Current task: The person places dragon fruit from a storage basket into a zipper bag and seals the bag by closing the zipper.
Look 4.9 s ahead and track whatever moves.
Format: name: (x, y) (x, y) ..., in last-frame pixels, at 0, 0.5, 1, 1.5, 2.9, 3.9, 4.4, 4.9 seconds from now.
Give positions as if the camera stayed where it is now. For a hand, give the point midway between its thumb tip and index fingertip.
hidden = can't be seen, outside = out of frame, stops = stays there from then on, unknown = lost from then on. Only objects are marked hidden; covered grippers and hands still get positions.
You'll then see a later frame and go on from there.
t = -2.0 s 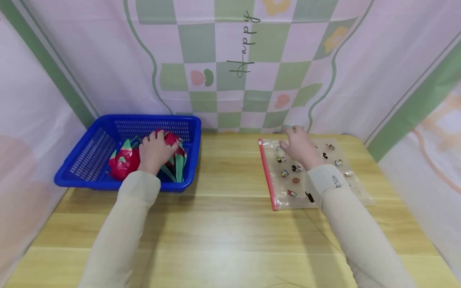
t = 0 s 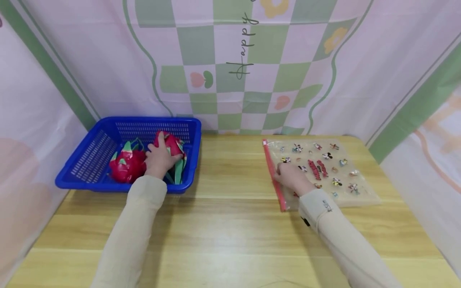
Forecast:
red and green dragon fruit: (171, 147) (170, 147) (171, 147) (170, 146) (169, 146) (165, 134) (166, 117) (187, 118)
clear zipper bag with cartoon prints and red zipper: (319, 173) (321, 171) (322, 168) (321, 163) (321, 163) (323, 164) (321, 163) (318, 159)
left hand: (181, 142) (181, 142) (182, 143) (178, 144) (176, 145) (171, 133) (171, 119) (190, 118)
right hand: (285, 176) (287, 169) (292, 168) (299, 166) (308, 164) (304, 166) stops

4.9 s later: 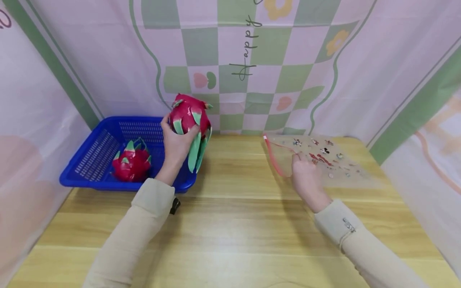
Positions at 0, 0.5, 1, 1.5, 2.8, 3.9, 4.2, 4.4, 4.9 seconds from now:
red and green dragon fruit: (190, 118) (211, 128) (236, 148) (244, 157) (254, 165) (251, 164) (253, 169) stops
clear zipper bag with cartoon prints and red zipper: (320, 160) (317, 157) (314, 158) (309, 159) (302, 160) (297, 162) stops
left hand: (193, 118) (212, 125) (238, 143) (249, 153) (260, 160) (255, 159) (256, 162) stops
right hand: (306, 164) (304, 158) (299, 159) (295, 159) (288, 162) (281, 163) stops

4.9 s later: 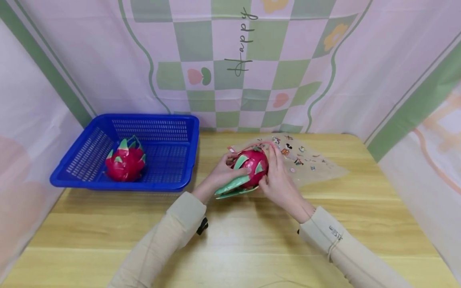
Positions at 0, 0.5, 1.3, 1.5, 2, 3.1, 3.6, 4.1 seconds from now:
left hand: (253, 162) (257, 160) (257, 165) (256, 164) (254, 164) (262, 166) stops

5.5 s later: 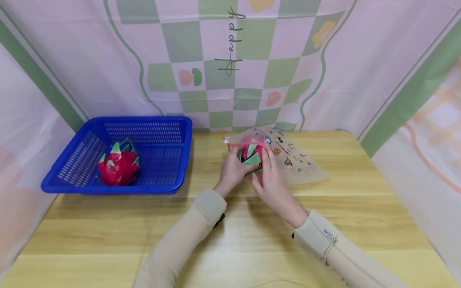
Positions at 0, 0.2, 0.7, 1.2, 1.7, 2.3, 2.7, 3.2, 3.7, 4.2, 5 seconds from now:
left hand: (261, 156) (260, 155) (264, 155) (265, 151) (260, 150) (255, 153) (254, 156) (230, 156) (181, 137) (129, 137) (127, 152)

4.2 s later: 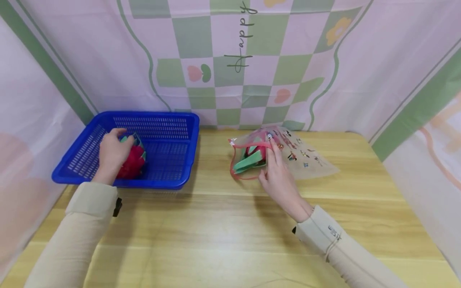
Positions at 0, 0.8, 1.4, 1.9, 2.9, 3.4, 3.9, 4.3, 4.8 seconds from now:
red and green dragon fruit: (130, 160) (129, 159) (130, 158) (130, 159) (133, 157) (133, 157) (129, 151) (128, 149) (126, 146)
left hand: (136, 132) (134, 147) (135, 153) (138, 153) (142, 152) (145, 150) (140, 145) (137, 143) (135, 141)

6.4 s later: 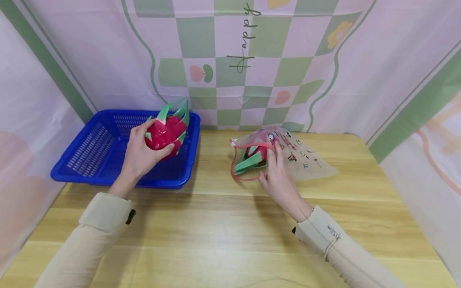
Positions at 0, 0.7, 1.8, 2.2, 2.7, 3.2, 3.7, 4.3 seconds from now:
red and green dragon fruit: (166, 134) (183, 146) (209, 161) (211, 165) (207, 166) (219, 168) (233, 166) (240, 164)
left hand: (174, 132) (189, 142) (217, 160) (219, 162) (216, 163) (229, 167) (242, 167) (250, 167)

